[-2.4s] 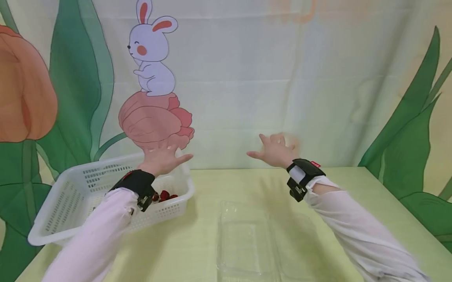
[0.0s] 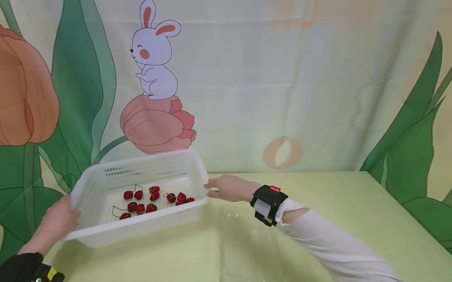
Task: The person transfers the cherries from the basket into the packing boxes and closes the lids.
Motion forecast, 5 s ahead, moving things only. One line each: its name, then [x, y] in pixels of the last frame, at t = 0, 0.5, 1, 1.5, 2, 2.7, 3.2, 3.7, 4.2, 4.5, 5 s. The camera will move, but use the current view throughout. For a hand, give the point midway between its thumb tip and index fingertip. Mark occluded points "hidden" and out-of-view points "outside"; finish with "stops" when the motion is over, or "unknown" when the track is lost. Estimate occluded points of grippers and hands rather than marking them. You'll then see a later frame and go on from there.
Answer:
white plastic basket: [138, 197] [152, 194] [168, 193] [179, 189] [188, 187] [206, 184] [216, 182] [229, 182] [237, 181] [241, 180] [245, 180]
left hand: [88, 196] [103, 194] [115, 191] [126, 188] [136, 184] [151, 180] [163, 177] [173, 176] [181, 174] [185, 173] [189, 172]
right hand: [204, 187] [214, 180] [221, 176] [231, 173] [238, 172] [250, 173] [260, 172] [269, 173] [277, 172] [280, 172] [283, 171]

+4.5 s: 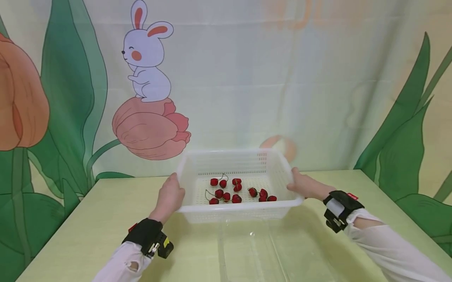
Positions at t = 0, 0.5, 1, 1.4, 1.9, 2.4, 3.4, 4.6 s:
left hand: [179, 177] [183, 176] [177, 179] [202, 205] [212, 219] [209, 223] [190, 199] [183, 171]
right hand: [277, 176] [280, 175] [287, 174] [278, 193] [268, 217] [257, 232] [261, 215] [253, 160]

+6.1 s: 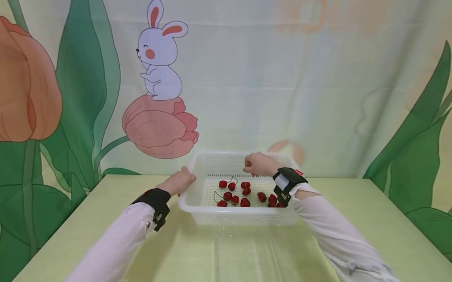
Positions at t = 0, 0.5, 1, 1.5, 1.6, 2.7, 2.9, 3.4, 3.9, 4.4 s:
pair of red cherries: [246, 188] [246, 188] [246, 188] [246, 188] [246, 188] [244, 186] [247, 186] [251, 180] [248, 177] [246, 175]
right hand: [239, 168] [238, 172] [239, 178] [238, 180] [239, 180] [240, 176] [242, 173] [246, 168] [244, 165] [242, 163]

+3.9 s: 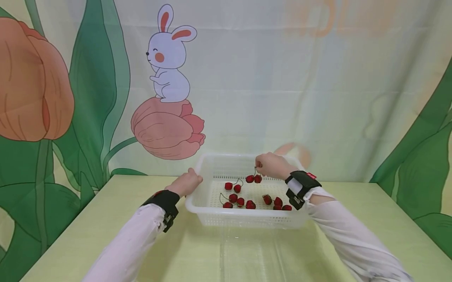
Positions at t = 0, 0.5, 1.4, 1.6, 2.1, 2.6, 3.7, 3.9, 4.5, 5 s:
pair of red cherries: [254, 179] [252, 177] [245, 179] [243, 181] [240, 192] [238, 204] [237, 213] [237, 214] [237, 218] [237, 221]
right hand: [249, 167] [248, 165] [243, 167] [242, 169] [241, 179] [239, 189] [241, 199] [241, 200] [240, 203] [241, 206]

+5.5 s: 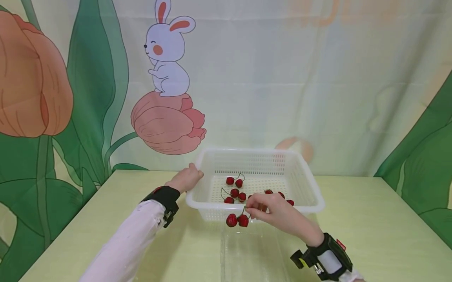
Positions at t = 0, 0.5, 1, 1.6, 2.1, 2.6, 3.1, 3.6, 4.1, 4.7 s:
pair of red cherries: [237, 220] [237, 225] [236, 230] [235, 234] [234, 237] [233, 237] stops
right hand: [241, 205] [240, 209] [238, 213] [235, 219] stops

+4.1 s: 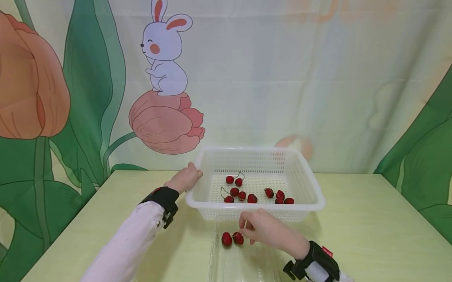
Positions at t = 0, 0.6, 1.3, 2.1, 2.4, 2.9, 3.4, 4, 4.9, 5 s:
right hand: [235, 222] [235, 221] [245, 197] [253, 160] [250, 156] [250, 156] [251, 160] [253, 172] [257, 183] [257, 183]

